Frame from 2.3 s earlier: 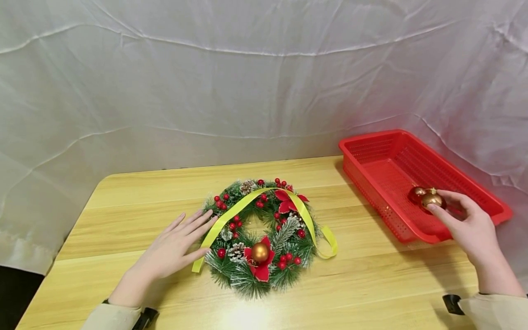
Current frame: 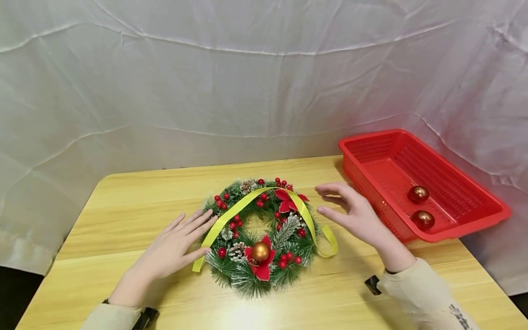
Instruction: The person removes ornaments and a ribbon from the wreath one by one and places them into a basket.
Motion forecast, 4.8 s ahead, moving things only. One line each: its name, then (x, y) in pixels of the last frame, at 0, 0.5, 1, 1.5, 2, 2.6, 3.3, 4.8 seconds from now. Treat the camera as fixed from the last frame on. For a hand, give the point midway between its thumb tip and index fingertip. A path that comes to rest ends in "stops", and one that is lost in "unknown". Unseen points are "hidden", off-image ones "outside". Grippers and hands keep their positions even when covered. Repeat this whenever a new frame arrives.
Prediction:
matte gold ball ornament: (260, 251) (260, 251) (260, 251) (260, 251) (260, 251) (260, 252) (261, 247) (306, 220)
right hand: (321, 200) (292, 214) (268, 236) (259, 245) (256, 251) (256, 254) (257, 249) (303, 221)

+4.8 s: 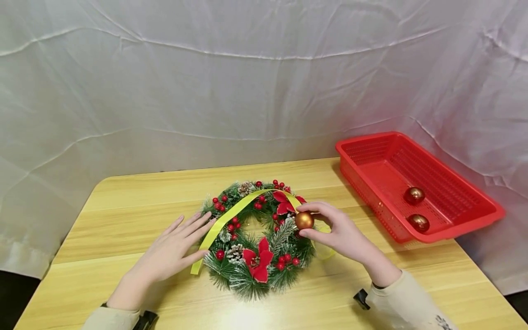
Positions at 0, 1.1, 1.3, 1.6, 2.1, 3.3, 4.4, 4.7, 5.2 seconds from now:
matte gold ball ornament: (304, 221) (345, 211) (353, 209) (361, 205) (377, 200) (410, 188) (419, 205) hidden hidden
right hand: (301, 222) (343, 210) (350, 208) (358, 205) (374, 200) (408, 187) (429, 190) (425, 190) (406, 187)

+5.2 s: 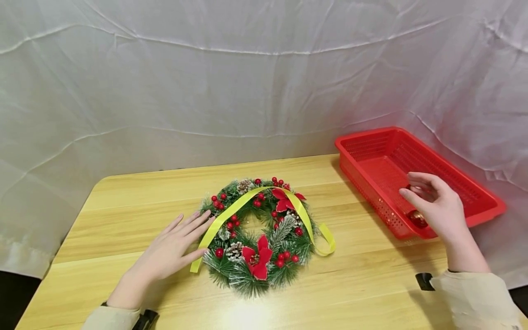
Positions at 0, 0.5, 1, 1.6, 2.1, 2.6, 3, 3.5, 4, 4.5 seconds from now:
right hand: (406, 183) (373, 178) (334, 179) (295, 188) (285, 190) (283, 192) (284, 194) (284, 193) (294, 182) unknown

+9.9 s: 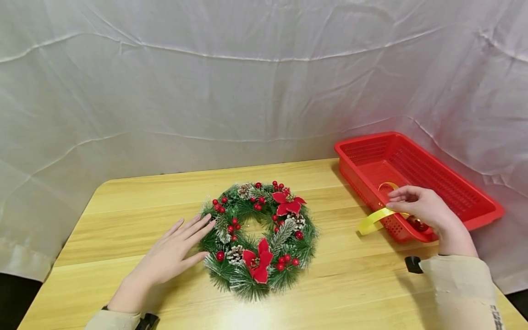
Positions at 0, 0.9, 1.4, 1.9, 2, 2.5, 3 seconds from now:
yellow satin ribbon: (382, 214) (383, 212) (398, 192) (419, 186) (419, 185) (426, 215) (426, 215)
right hand: (389, 200) (391, 205) (416, 187) (461, 187) (464, 188) (448, 187) (367, 190)

